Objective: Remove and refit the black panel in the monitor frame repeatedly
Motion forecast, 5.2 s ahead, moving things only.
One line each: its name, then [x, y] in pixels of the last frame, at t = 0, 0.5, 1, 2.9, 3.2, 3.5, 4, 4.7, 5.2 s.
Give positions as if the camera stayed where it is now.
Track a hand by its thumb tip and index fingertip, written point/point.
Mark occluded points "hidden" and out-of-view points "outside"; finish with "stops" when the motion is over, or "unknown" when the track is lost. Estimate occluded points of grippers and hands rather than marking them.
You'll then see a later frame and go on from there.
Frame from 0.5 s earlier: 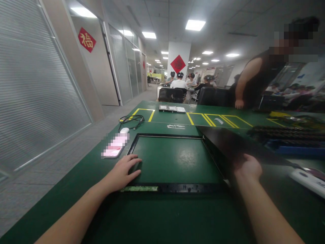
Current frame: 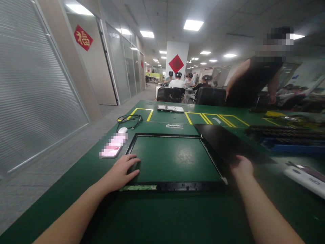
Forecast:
flat black display panel: [229, 142] [229, 142] [228, 142] [171, 149] [162, 147] [160, 147] [162, 146] [164, 148] [168, 151]
right hand: [235, 157]/[240, 156] [234, 157]/[238, 155] [234, 156]/[239, 155] [215, 154]/[210, 153] [214, 154]/[210, 149] [213, 155]/[211, 148] [216, 154]/[213, 150] [216, 154]/[215, 152] [216, 154]/[216, 153]

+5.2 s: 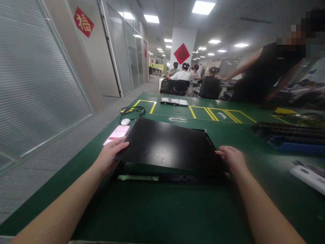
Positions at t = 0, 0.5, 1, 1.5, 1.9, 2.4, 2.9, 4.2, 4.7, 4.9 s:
right hand: [220, 149]/[219, 148] [219, 149]/[218, 150] [217, 152]/[215, 153] stops

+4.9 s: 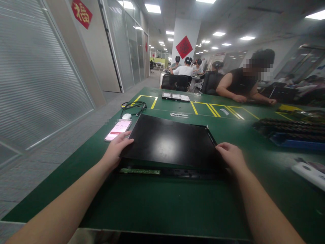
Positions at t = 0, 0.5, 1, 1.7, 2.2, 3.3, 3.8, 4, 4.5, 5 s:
left hand: [135, 140]/[135, 132] [135, 139]/[134, 132] [137, 145]/[134, 139] [138, 149]/[135, 143] [138, 148]/[134, 143] [136, 146]/[135, 143] [130, 146]/[135, 143] stops

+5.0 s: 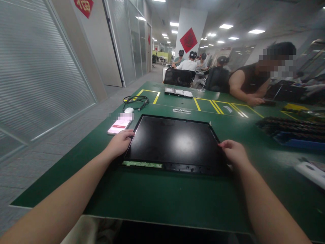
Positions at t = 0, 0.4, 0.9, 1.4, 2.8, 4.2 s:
left hand: [130, 138]/[136, 136] [130, 138]/[136, 136] [131, 139]/[137, 137] [139, 145]/[140, 134] [136, 158]/[144, 153] [132, 141]/[137, 137]
right hand: [219, 147]/[219, 147] [220, 148]/[220, 148] [221, 148]/[220, 147] [222, 148]/[218, 147] [212, 148]/[208, 147] [223, 154]/[215, 145]

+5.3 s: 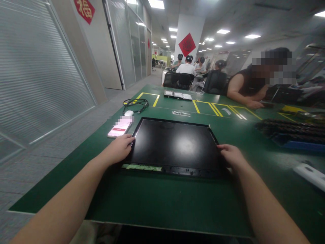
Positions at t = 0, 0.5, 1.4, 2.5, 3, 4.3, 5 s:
left hand: [132, 145]/[137, 140] [138, 151]/[141, 139] [135, 161]/[142, 144] [132, 144]/[138, 136] [131, 143]/[138, 135] [136, 139]/[135, 130] [139, 141]/[139, 135]

